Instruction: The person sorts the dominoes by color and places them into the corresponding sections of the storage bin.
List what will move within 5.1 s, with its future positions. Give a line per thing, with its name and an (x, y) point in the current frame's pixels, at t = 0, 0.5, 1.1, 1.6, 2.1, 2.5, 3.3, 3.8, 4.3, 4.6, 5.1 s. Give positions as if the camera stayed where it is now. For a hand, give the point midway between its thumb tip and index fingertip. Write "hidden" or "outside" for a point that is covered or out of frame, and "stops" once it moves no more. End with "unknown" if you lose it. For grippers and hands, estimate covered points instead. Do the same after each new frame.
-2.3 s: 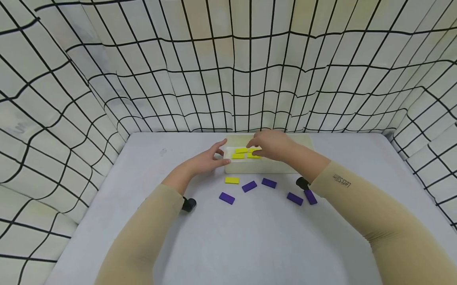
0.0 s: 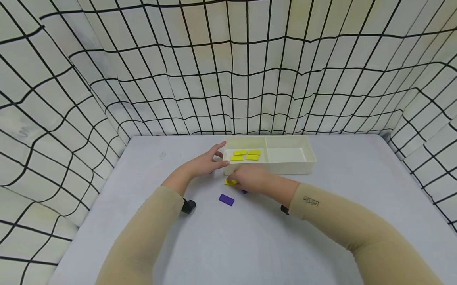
yellow domino: (231, 182) (230, 183) (233, 180) (246, 172) (253, 161) (252, 154) (245, 155) stops
right hand: (222, 186) (222, 186) (225, 184) (238, 176) (245, 164) (242, 156) (236, 156) (236, 154) (239, 151) (247, 152) (269, 163)

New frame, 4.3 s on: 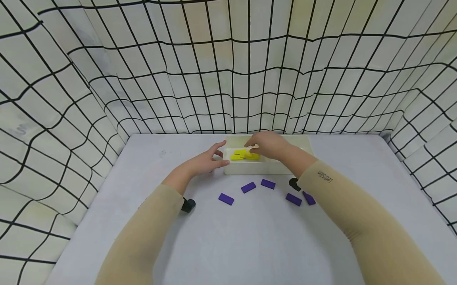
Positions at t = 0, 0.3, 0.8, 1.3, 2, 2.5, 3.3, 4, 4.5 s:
purple domino: (309, 198) (309, 198) (309, 198) (309, 198) (308, 195) (308, 195) (310, 193) (309, 180) (294, 158)
right hand: (239, 150) (247, 151) (269, 162) (292, 186) (295, 198) (296, 198) (300, 195) (299, 182) (284, 161)

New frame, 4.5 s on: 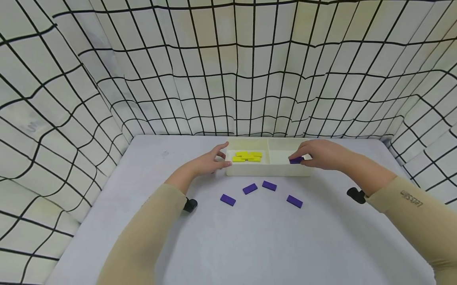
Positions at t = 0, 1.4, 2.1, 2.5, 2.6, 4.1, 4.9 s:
purple domino: (296, 160) (278, 156) stops
right hand: (286, 162) (268, 158) (268, 155) (271, 151) (272, 152) (284, 198) (283, 203)

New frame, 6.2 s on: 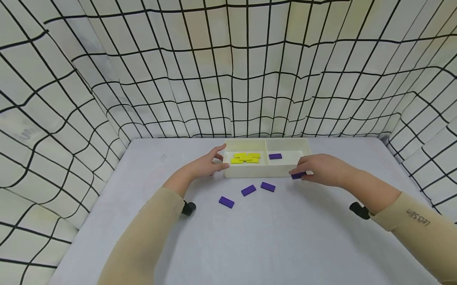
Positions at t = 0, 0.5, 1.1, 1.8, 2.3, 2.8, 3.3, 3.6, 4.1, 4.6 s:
purple domino: (298, 175) (296, 156) (290, 156) stops
right hand: (288, 178) (285, 158) (280, 158) (280, 158) (279, 156) (278, 156) (277, 158) (276, 164) (270, 181) (262, 191)

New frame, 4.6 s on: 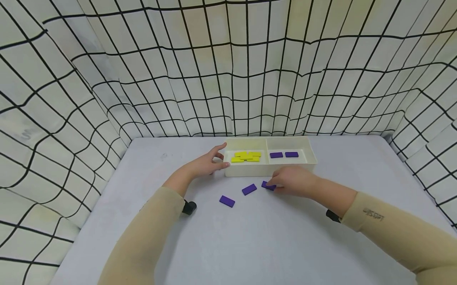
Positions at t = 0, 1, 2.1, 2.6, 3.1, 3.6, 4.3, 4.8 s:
purple domino: (268, 186) (270, 186) (284, 163) (284, 156) (279, 159) stops
right hand: (263, 190) (260, 188) (276, 167) (275, 158) (270, 161) (270, 161) (269, 157) (269, 154)

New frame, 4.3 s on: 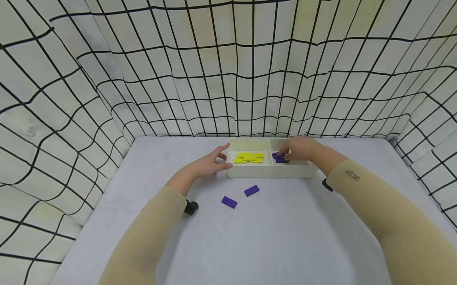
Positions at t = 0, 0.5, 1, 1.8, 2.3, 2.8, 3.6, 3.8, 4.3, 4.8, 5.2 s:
purple domino: (251, 191) (251, 191) (251, 191) (251, 191) (251, 191) (252, 191) (266, 173) (276, 165) (294, 155) (294, 159) (294, 160)
right hand: (272, 158) (272, 156) (265, 169) (246, 191) (242, 194) (242, 194) (258, 176) (267, 169) (284, 158) stops

